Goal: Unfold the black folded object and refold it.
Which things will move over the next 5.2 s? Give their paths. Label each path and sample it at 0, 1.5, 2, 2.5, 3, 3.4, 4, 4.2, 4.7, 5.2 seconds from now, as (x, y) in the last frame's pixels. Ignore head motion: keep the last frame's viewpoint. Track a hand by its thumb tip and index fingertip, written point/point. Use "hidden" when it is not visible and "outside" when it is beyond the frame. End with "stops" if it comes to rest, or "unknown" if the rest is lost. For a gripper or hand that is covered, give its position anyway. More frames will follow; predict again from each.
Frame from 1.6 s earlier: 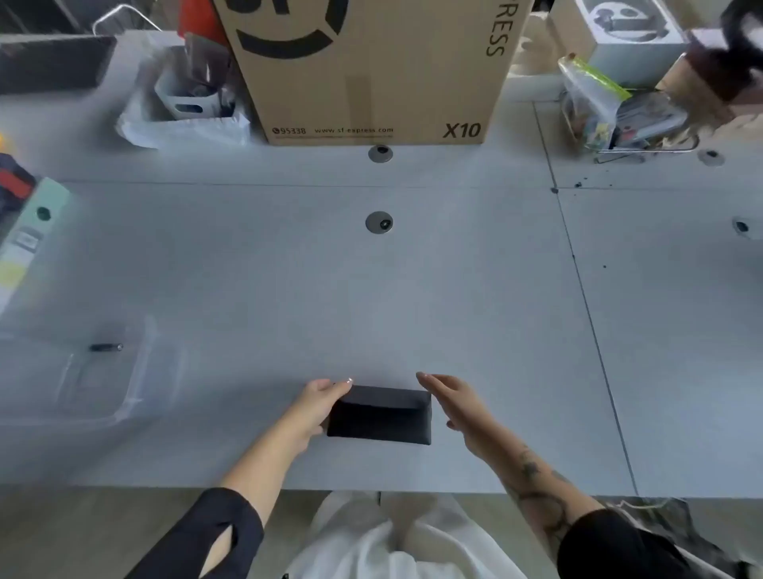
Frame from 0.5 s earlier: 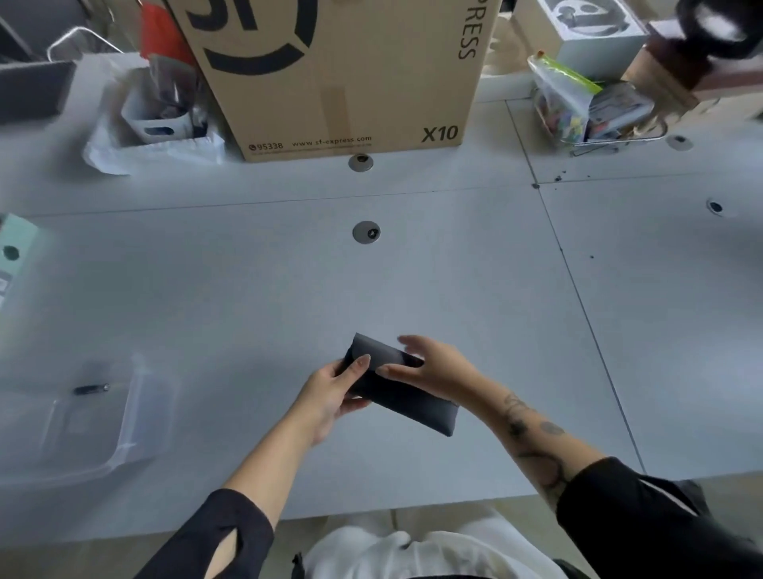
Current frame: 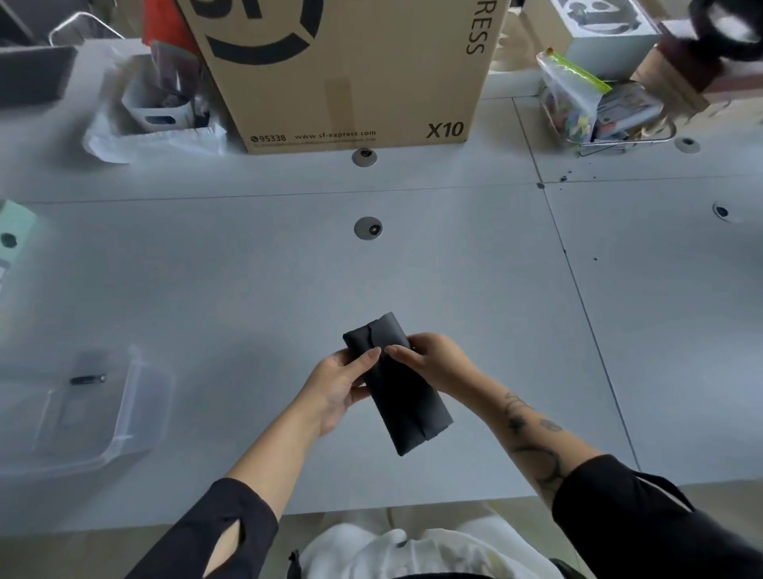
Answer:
black folding case: (398, 384) (403, 400) (401, 398) (384, 389) (377, 367) (375, 363) (368, 359) (367, 360) (370, 376) (389, 387)
left hand: (380, 347)/(387, 344) (383, 359)/(391, 355) (382, 348)/(391, 350) (370, 340)/(373, 345) (383, 342)/(384, 343) (381, 338)/(382, 341) (384, 339)/(388, 345) (383, 340)/(384, 345) (348, 325)/(356, 333) (364, 338)/(361, 352)
right hand: (388, 348)/(410, 367) (405, 353)/(396, 322) (407, 349)/(394, 320) (383, 369)/(393, 327) (390, 366)/(388, 351) (389, 364)/(383, 333) (400, 371)/(396, 336) (404, 363)/(391, 336) (407, 385)/(388, 353) (423, 382)/(400, 354)

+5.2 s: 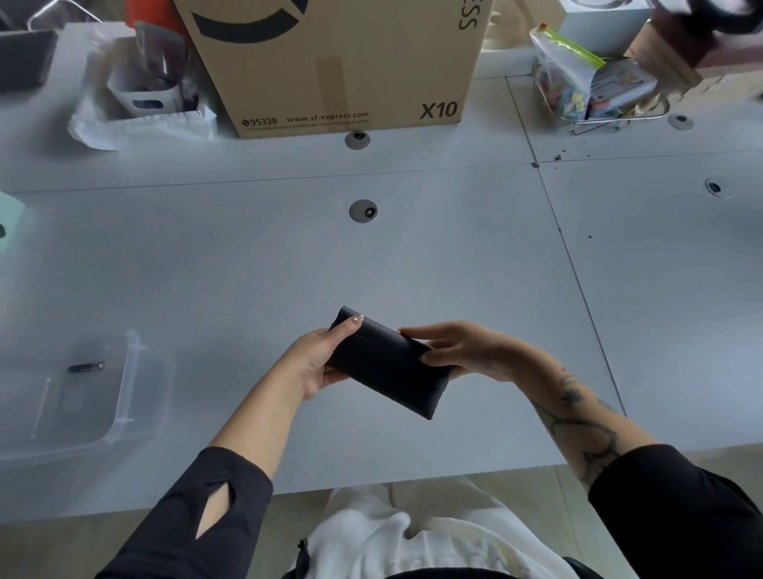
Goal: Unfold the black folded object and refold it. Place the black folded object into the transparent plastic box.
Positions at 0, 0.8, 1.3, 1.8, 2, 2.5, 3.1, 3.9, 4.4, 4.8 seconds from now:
black folding case: (389, 363) (384, 362) (308, 382) (197, 391) (131, 392) (22, 394) (62, 393) (23, 402) stops
left hand: (362, 316)/(360, 331) (336, 340)/(343, 354) (253, 364)/(266, 376) (128, 373)/(152, 382) (58, 375)/(79, 388) outside (29, 372)/(53, 388) outside outside outside
right hand: (422, 357)/(399, 331) (426, 330)/(410, 336) (347, 348)/(345, 341) (245, 354)/(252, 355) (185, 352)/(191, 351) (49, 369)/(68, 376) (80, 368)/(88, 372) (87, 356)/(84, 348) (159, 397)/(150, 385) (112, 372)/(106, 362)

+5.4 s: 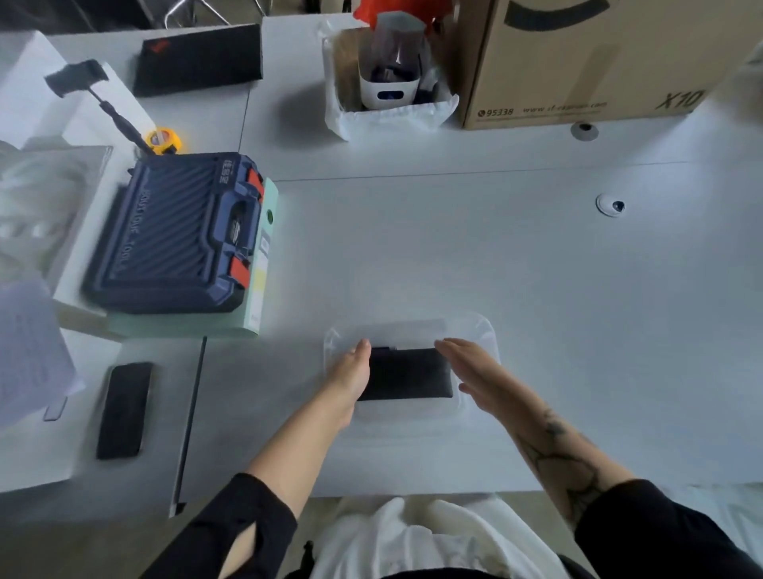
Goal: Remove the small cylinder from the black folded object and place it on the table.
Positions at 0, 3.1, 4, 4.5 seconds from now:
small cylindrical battery: (383, 347) (376, 349) (378, 348) (401, 337)
left hand: (365, 335)/(366, 342) (376, 364)/(390, 352) (374, 373)/(363, 351) (398, 355)/(385, 333)
right hand: (441, 342)/(439, 356) (391, 354)/(389, 346) (390, 341)/(394, 343) (413, 340)/(414, 340)

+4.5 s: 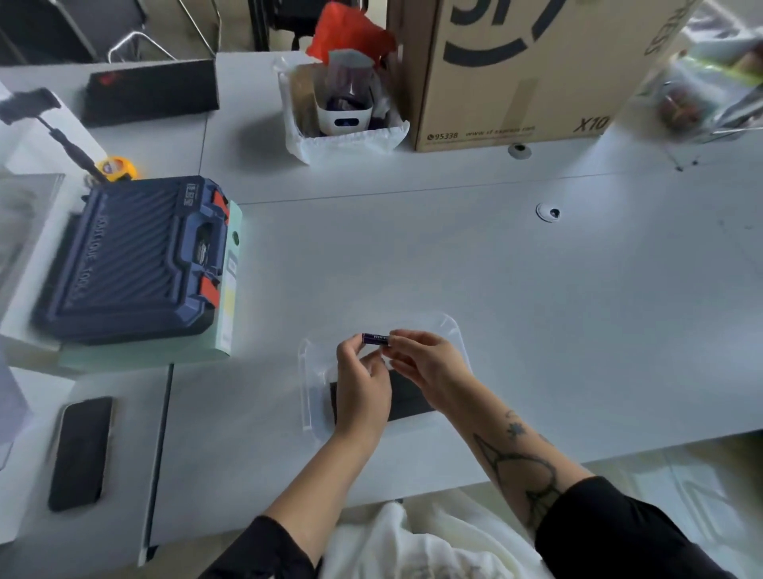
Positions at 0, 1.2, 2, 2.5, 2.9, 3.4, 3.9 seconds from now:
small cylindrical battery: (377, 339) (516, 343) (519, 357) (502, 357) stops
left hand: (377, 354)/(362, 336) (521, 371)/(522, 348) (494, 359)/(506, 360) (488, 351)/(499, 352) (491, 354)/(497, 358) (493, 358)/(496, 364) (492, 363)/(483, 372)
right hand: (389, 339)/(390, 338) (511, 354)/(498, 345) (517, 368)/(507, 363) (502, 364)/(499, 363) (505, 366)/(502, 363) (506, 368)/(502, 363) (509, 370)/(508, 366)

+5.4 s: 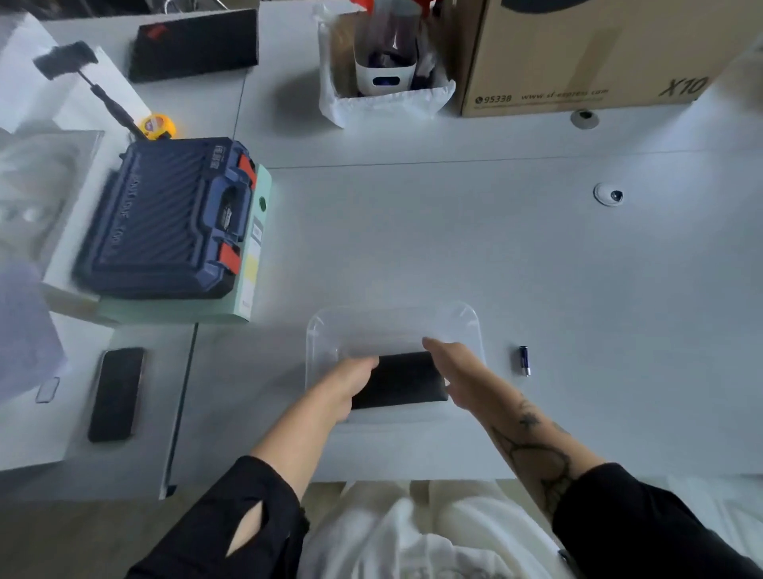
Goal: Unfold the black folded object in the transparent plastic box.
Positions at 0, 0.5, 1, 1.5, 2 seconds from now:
left hand: (380, 357)/(370, 359) (376, 379)/(355, 365) (374, 378)/(358, 368) (377, 377)/(362, 369) (380, 370)/(360, 363)
right hand: (425, 340)/(427, 347) (425, 374)/(429, 374) (428, 376)/(425, 373) (413, 371)/(424, 365) (418, 369)/(424, 367)

